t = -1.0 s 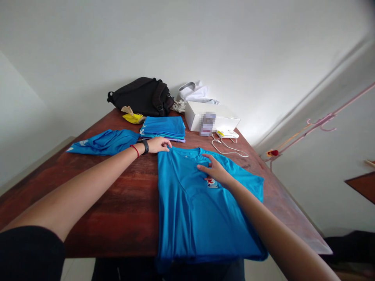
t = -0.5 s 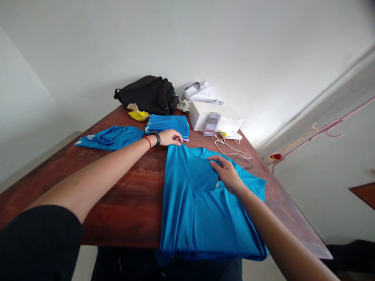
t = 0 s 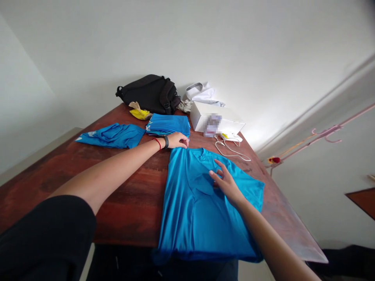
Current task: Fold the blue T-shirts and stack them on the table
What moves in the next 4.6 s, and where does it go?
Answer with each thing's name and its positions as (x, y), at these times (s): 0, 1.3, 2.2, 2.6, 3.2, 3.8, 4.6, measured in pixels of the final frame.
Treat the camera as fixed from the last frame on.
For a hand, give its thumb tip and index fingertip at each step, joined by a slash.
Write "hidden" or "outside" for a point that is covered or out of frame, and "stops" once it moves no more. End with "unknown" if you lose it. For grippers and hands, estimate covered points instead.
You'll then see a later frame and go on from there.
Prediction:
blue T-shirt: (208, 201) (202, 201) (206, 199) (206, 207) (210, 208) (210, 210) (206, 209)
left hand: (187, 148)/(187, 148) (181, 151)/(177, 148) (161, 269)/(182, 221) (160, 266)/(171, 238) (164, 262)/(158, 275) (164, 260)/(154, 280) (155, 249)/(138, 275)

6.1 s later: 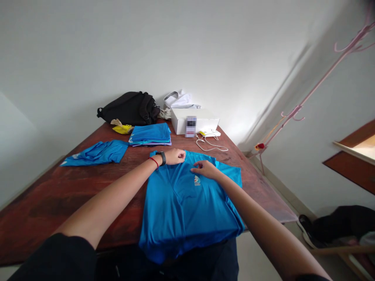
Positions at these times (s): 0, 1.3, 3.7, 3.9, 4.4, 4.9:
blue T-shirt: (190, 199) (184, 199) (188, 199) (186, 199) (178, 202) (180, 200)
left hand: (183, 160)/(182, 162) (183, 161)/(182, 162) (200, 188)/(200, 171) (198, 167)/(200, 165) (188, 160)/(189, 164) (185, 160)/(188, 155)

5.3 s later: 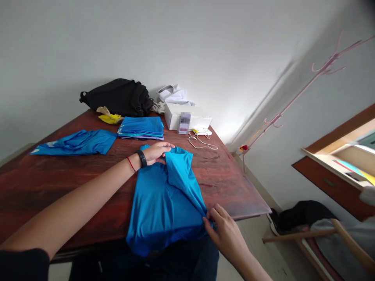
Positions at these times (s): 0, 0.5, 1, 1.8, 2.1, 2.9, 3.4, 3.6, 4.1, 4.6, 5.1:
blue T-shirt: (167, 198) (163, 197) (165, 196) (163, 194) (163, 194) (164, 195) (167, 197) (169, 194) (171, 190) (170, 191) (166, 195)
left hand: (174, 150)/(176, 148) (153, 158)/(154, 156) (184, 155)/(179, 155) (172, 148)/(167, 147) (169, 150)/(163, 150) (167, 256)/(156, 258) (184, 255)/(183, 250) (186, 268)/(188, 245) (155, 261)/(159, 254) (149, 207)/(149, 191) (151, 178)/(150, 174)
right hand: (206, 218)/(208, 224) (178, 229)/(179, 231) (171, 237)/(172, 239) (162, 239)/(164, 236) (167, 221)/(166, 222) (177, 156)/(179, 149) (177, 146)/(176, 143) (177, 140)/(176, 138) (177, 148)/(180, 143) (173, 232)/(166, 203) (178, 239)/(167, 208)

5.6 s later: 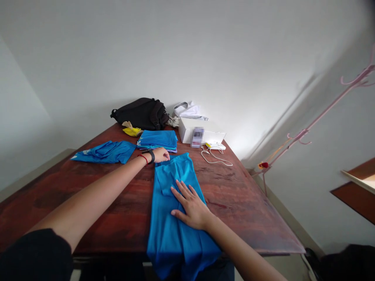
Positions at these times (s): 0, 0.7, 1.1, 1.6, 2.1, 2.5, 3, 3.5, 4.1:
left hand: (169, 161)/(169, 160) (178, 158)/(178, 158) (177, 162)/(176, 160) (169, 160)/(170, 155) unknown

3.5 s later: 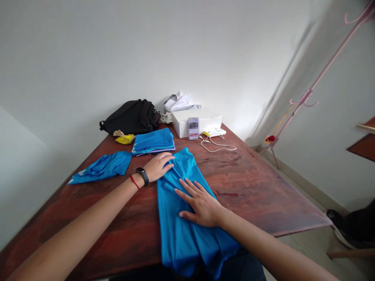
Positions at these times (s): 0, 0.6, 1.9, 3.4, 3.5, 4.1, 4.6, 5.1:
left hand: (173, 166)/(175, 160) (177, 176)/(177, 164) (175, 171)/(174, 161) (169, 176)/(164, 161) (169, 176)/(164, 162) (170, 174)/(173, 162) (184, 184)/(181, 169) (184, 185)/(182, 170)
right hand: (180, 218)/(175, 191) (181, 171)/(178, 162) (181, 166)/(184, 156) (181, 160)/(180, 160) (181, 158)/(180, 159) (175, 166)/(172, 158) (182, 165)/(179, 157) (192, 175)/(189, 164)

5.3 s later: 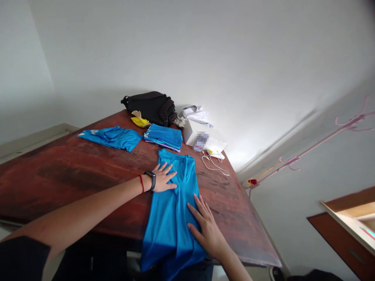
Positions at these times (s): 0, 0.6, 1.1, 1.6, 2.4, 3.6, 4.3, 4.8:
blue T-shirt: (175, 205) (176, 206) (186, 217) (180, 194) (180, 194) (202, 257) (176, 188) (176, 188)
left hand: (177, 190)/(177, 176) (136, 243)/(165, 246) (154, 244)/(163, 250) (163, 175)/(172, 170) (159, 227)/(176, 221) outside (169, 148)/(163, 151) (166, 148)/(164, 148)
right hand: (191, 225)/(188, 205) (188, 277)/(187, 271) outside (205, 182)/(203, 183) (213, 210)/(207, 205) outside (193, 156)/(192, 159) (192, 154)/(192, 155)

